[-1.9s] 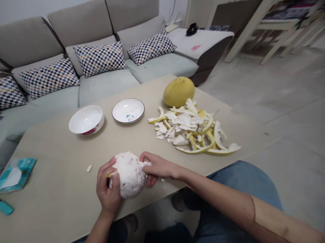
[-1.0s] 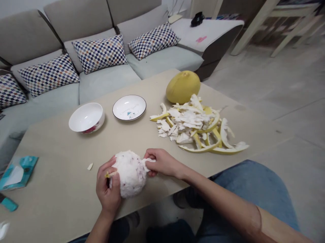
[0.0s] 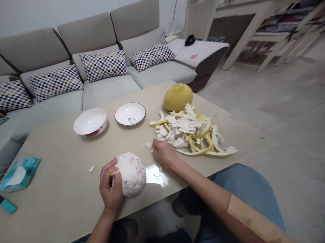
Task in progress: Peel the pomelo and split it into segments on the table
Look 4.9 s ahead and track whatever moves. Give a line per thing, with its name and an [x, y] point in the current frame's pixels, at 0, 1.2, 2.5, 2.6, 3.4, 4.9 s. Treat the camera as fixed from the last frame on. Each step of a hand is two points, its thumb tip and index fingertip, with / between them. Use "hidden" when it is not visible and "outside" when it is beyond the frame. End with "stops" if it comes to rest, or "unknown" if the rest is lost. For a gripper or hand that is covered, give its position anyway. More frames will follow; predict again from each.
right hand: [154, 146]/[153, 148] [145, 178]/[145, 173] [146, 179]/[147, 180] [147, 178]/[147, 180] [147, 174]/[145, 177] [143, 172]/[140, 170]

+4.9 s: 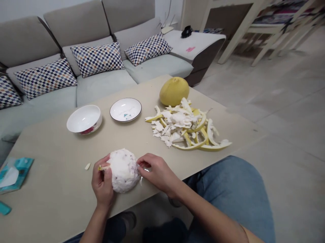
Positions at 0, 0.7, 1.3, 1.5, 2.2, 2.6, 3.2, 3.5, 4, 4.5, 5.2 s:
peeled white pomelo: [123, 171] [125, 170] [125, 171] [124, 172] [125, 171] [126, 171] [123, 170] [120, 170] [113, 168] [109, 167] [112, 169]
left hand: [108, 167]/[109, 165] [109, 168]/[111, 167] [111, 169]/[112, 168] [110, 169]/[112, 166] [111, 169]/[113, 168] [111, 169]/[112, 168] [107, 166]/[108, 166] [103, 166]/[104, 166] [95, 161]/[97, 163] [90, 161]/[91, 162] [116, 171]/[111, 155]
right hand: [139, 168]/[135, 166] [140, 168]/[139, 167] [140, 167]/[140, 165] [139, 167]/[138, 166] [140, 165]/[140, 165] [142, 166]/[141, 165] [138, 168]/[140, 168] [135, 167]/[136, 167] [129, 167]/[130, 169] [127, 165]/[128, 167] [124, 166]/[129, 172]

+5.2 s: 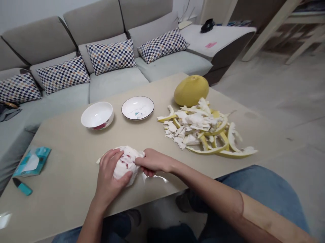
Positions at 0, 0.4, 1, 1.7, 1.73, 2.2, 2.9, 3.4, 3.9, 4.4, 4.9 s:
peeled white pomelo: [125, 165] [123, 164] [121, 163] [121, 166] [121, 167] [125, 171] [126, 178] [127, 180] [129, 183] [123, 185] [124, 188]
left hand: [128, 168]/[124, 152] [123, 164]/[120, 151] [117, 160]/[113, 149] [104, 158]/[112, 153] [106, 159]/[112, 153] [124, 181]/[122, 157] [129, 195]/[125, 168] [130, 200]/[126, 172] [130, 201]/[126, 178] [121, 208]/[117, 175] [123, 215]/[119, 176]
right hand: [137, 164]/[142, 170] [140, 161]/[145, 166] [191, 122]/[188, 120] [159, 147]/[156, 149] [153, 154]/[151, 157] [132, 164]/[140, 168] [139, 176]/[141, 173] [139, 177]/[142, 179] [147, 157]/[147, 162] [194, 127]/[188, 112] [138, 187]/[136, 183]

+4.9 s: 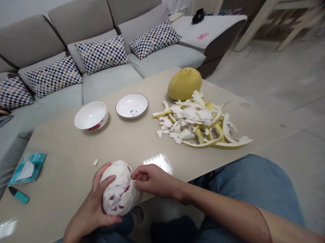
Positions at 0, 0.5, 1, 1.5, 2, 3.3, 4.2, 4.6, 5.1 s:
peeled white pomelo: [120, 188] [121, 188] [125, 191] [121, 190] [121, 187] [129, 182] [129, 183] [127, 182] [122, 184]
left hand: [121, 216]/[115, 177] [122, 216]/[117, 179] [125, 214]/[123, 184] [121, 213]/[113, 181] [121, 212]/[110, 175] [139, 191]/[127, 172] [137, 191]/[126, 173] [132, 193]/[120, 174] [128, 196]/[113, 176]
right hand: [134, 186]/[133, 183] [135, 189]/[135, 185] [141, 191]/[141, 186] [134, 178]/[137, 181] [174, 130]/[169, 129] [147, 174]/[145, 172] [145, 174]/[147, 178] [143, 173]/[140, 173] [137, 173]/[133, 172]

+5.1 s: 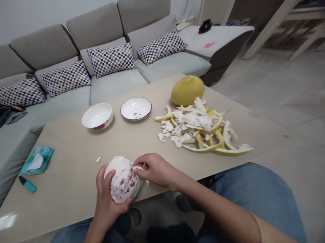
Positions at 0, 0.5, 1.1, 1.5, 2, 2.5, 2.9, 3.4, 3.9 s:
peeled white pomelo: [122, 180] [124, 178] [123, 178] [124, 174] [123, 174] [124, 174] [125, 173] [125, 172] [123, 174]
left hand: [128, 192]/[115, 171] [128, 193]/[115, 172] [127, 190]/[112, 167] [125, 183]/[114, 160] [128, 184]/[117, 161] [129, 184]/[119, 161] [127, 183]/[119, 160] [126, 184]/[119, 160] [125, 185]/[114, 162]
right hand: [137, 170]/[134, 169] [141, 164]/[136, 166] [190, 121]/[186, 112] [143, 172]/[138, 163] [139, 173]/[136, 171] [139, 172]/[138, 171] [140, 171]/[137, 169] [139, 169]/[137, 168] [162, 140]/[151, 137]

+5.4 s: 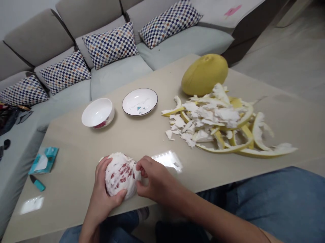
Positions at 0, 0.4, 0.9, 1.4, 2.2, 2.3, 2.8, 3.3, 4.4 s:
peeled white pomelo: [122, 176] [122, 176] [122, 175] [122, 176] [116, 172] [117, 172] [117, 172] [118, 173] [120, 173]
left hand: [125, 186]/[111, 160] [125, 185]/[112, 160] [124, 183]/[111, 159] [125, 186]/[110, 160] [108, 177]/[101, 157] [110, 177]/[102, 156] [114, 178]/[104, 157] [117, 179]/[105, 157] [120, 181]/[107, 156]
right hand: [140, 182]/[137, 173] [144, 179]/[137, 173] [139, 173]/[137, 174] [140, 176]/[133, 169] [172, 148]/[166, 139] [149, 167]/[144, 158] [133, 176]/[133, 171] [142, 172]/[135, 169] [141, 168]/[133, 166]

